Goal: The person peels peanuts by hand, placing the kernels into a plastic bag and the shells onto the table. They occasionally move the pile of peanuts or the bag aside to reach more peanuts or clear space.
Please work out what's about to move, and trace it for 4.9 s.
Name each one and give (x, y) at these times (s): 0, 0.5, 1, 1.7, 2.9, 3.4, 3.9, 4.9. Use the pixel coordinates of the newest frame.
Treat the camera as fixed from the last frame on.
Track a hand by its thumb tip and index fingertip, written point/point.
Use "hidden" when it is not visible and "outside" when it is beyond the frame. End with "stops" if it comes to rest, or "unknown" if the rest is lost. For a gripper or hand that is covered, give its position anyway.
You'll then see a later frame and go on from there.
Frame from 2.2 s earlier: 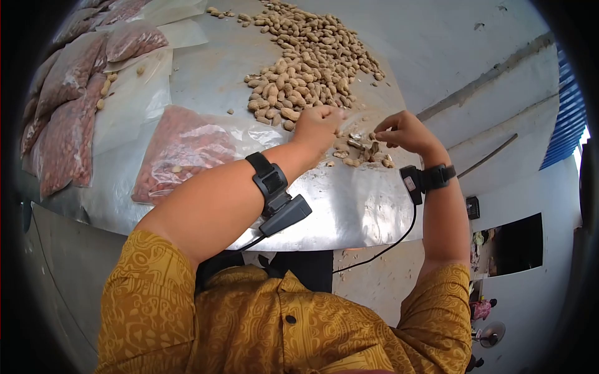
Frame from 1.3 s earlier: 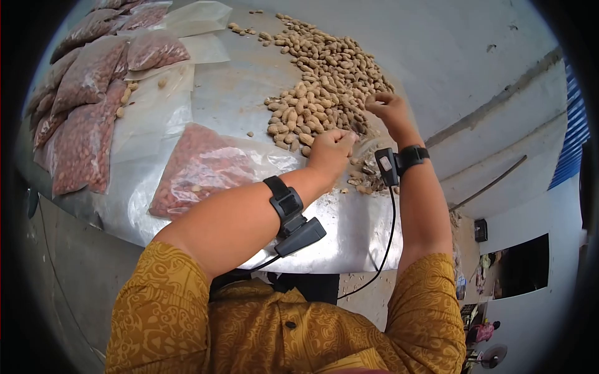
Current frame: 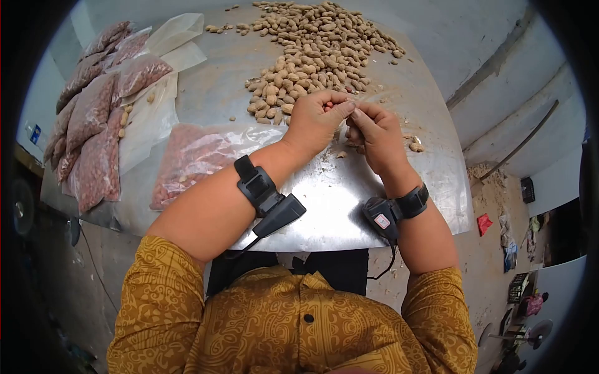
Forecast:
handful of red peanut kernels: (328, 108) (329, 108) (328, 107) (333, 122) (336, 112) (344, 118) (343, 116) (339, 123)
peanut pod: (353, 108) (353, 106) (355, 103) (355, 99) (364, 107) (363, 123) (360, 118) (352, 111)
left hand: (350, 106)/(351, 103) (351, 103)/(350, 106) (349, 98)/(353, 100) (341, 104)/(349, 106) (361, 110)/(364, 104) (364, 124)/(361, 119) (360, 122)/(358, 120) (345, 107)/(344, 117)
right hand: (352, 111)/(344, 110) (355, 108)/(347, 113) (364, 101)/(352, 102) (359, 108)/(359, 98) (368, 112)/(363, 89) (356, 131)/(352, 104) (354, 127)/(350, 103) (355, 119)/(355, 103)

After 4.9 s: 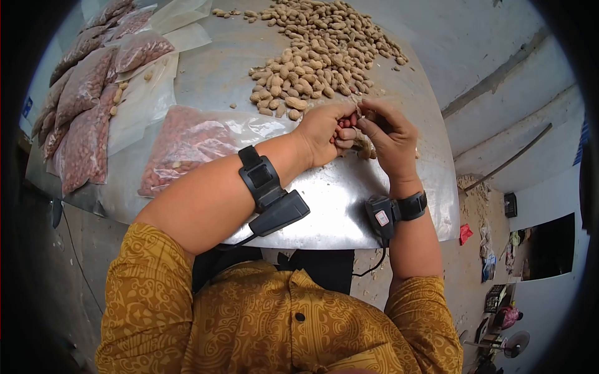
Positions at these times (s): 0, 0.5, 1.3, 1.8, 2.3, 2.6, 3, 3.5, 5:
clear plastic bag partly filled with kernels: (198, 139) (198, 139) (198, 139) (196, 131) (198, 133) (191, 144) (193, 146) (178, 149) (195, 139)
handful of red peanut kernels: (345, 122) (333, 119) (354, 148) (362, 162) (355, 166) (320, 150) (300, 151) hidden hidden
peanut pod: (360, 112) (388, 120) hidden hidden hidden hidden hidden hidden hidden
pile of unshelled peanuts: (318, 52) (318, 52) (318, 52) (318, 52) (318, 52) (318, 52) (318, 52) (318, 52) (334, 30)
left hand: (353, 107)/(351, 117) (343, 96)/(359, 101) (382, 72)/(394, 94) (304, 184)/(308, 166) (284, 145)/(293, 130) (267, 131)/(276, 109) (259, 127)/(268, 104) (213, 97)/(215, 70) (310, 61)/(315, 50)
right hand: (363, 120)/(365, 105) (395, 121)/(395, 110) (384, 144)/(363, 120) (392, 157)/(370, 137) (386, 155)/(363, 140) (358, 131)/(323, 119) (328, 131)/(297, 125) (278, 86)/(253, 90) (295, 103)/(289, 88)

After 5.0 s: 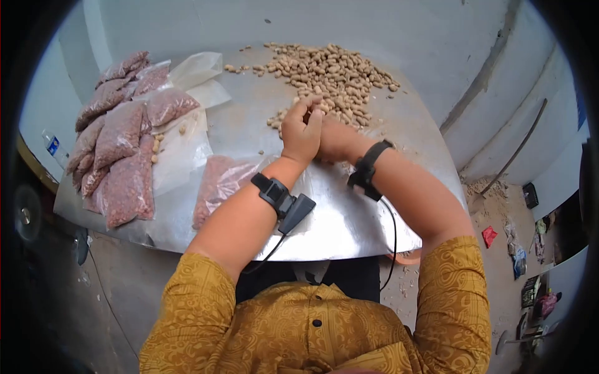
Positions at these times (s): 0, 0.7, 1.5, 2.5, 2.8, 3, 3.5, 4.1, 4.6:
small heap of empty peanut shells: (381, 162) (381, 162) (381, 162) (381, 162) (381, 162) (381, 162) (379, 160) (449, 156) hidden
pile of unshelled peanuts: (329, 82) (329, 98) stops
left hand: (316, 111)/(318, 101) (314, 117)/(312, 109) (313, 116)/(314, 110) (326, 122)/(328, 114) (351, 145)/(355, 139) (353, 145)/(357, 137) (341, 133)/(344, 126) (343, 134)/(345, 127) (348, 139)/(353, 136)
right hand: (310, 145)/(303, 133) (355, 154)/(342, 140) (405, 168)/(401, 163) (398, 150)/(392, 145) (386, 147)/(380, 136) (383, 144)/(376, 137) (375, 166)/(373, 156) (453, 169)/(448, 162) (460, 156)/(457, 147)

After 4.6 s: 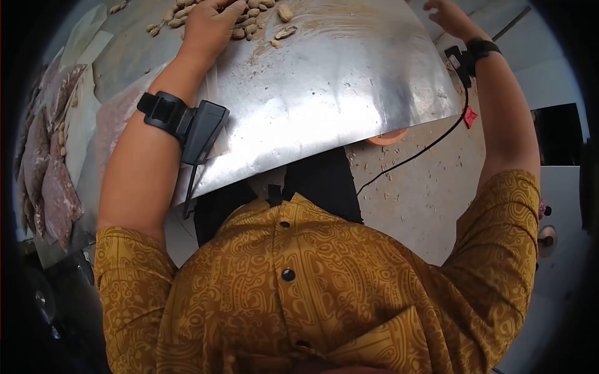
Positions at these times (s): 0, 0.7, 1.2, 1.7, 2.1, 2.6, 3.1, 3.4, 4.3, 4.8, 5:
pile of unshelled peanuts: (251, 13) outside outside outside outside outside stops
left hand: (246, 1)/outside outside (200, 11)/outside (217, 16)/outside (225, 4)/outside outside outside outside outside/(263, 4) outside/(268, 2) outside
right hand: (433, 18)/(427, 7) outside outside outside outside outside outside outside (248, 3)/outside outside (258, 0)/outside

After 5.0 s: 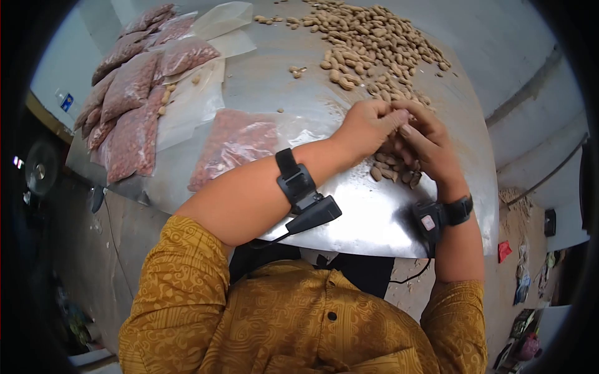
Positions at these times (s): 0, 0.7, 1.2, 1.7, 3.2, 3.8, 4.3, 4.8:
peanut pod: (405, 116) (410, 112) (416, 125) (413, 117) (472, 115) (474, 130) (475, 150) (475, 150)
peanut pod: hidden hidden hidden hidden (428, 161) (428, 161) (425, 159) (412, 119)
left hand: (406, 113)/(406, 124) (400, 107)/(403, 110) (399, 128)/(416, 116) (402, 123)/(409, 108) (400, 113)/(406, 100) (398, 104)/(416, 123) (379, 92)/(391, 104) (403, 113)/(407, 113)
right hand: (403, 125)/(395, 106) (411, 112)/(401, 110) (420, 111)/(408, 107) (413, 115)/(405, 114) (480, 113)/(474, 107) (439, 116)/(430, 101) (429, 156)/(432, 149) (417, 125)/(410, 110)

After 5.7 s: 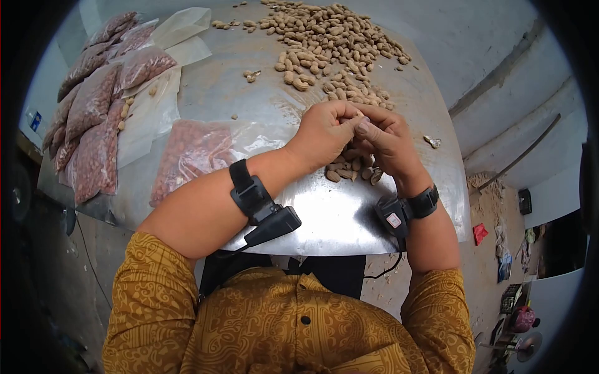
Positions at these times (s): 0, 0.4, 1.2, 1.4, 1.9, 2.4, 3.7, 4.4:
peanut pod: (362, 119) (361, 116) (378, 105) (349, 112) (361, 106) (412, 138) hidden hidden
left hand: (364, 120)/(364, 122) (365, 116)/(366, 123) (335, 99)/(346, 105) (335, 106)/(348, 112) (351, 102)/(361, 114) (348, 97)/(354, 96) (342, 93)/(349, 91) (310, 71)/(319, 71)
right hand: (359, 122)/(347, 111) (360, 124)/(350, 106) (371, 114)/(370, 96) (355, 125)/(357, 97) (362, 114)/(360, 98) (412, 134)/(412, 131) (374, 177)/(380, 140) (341, 187)/(323, 176)

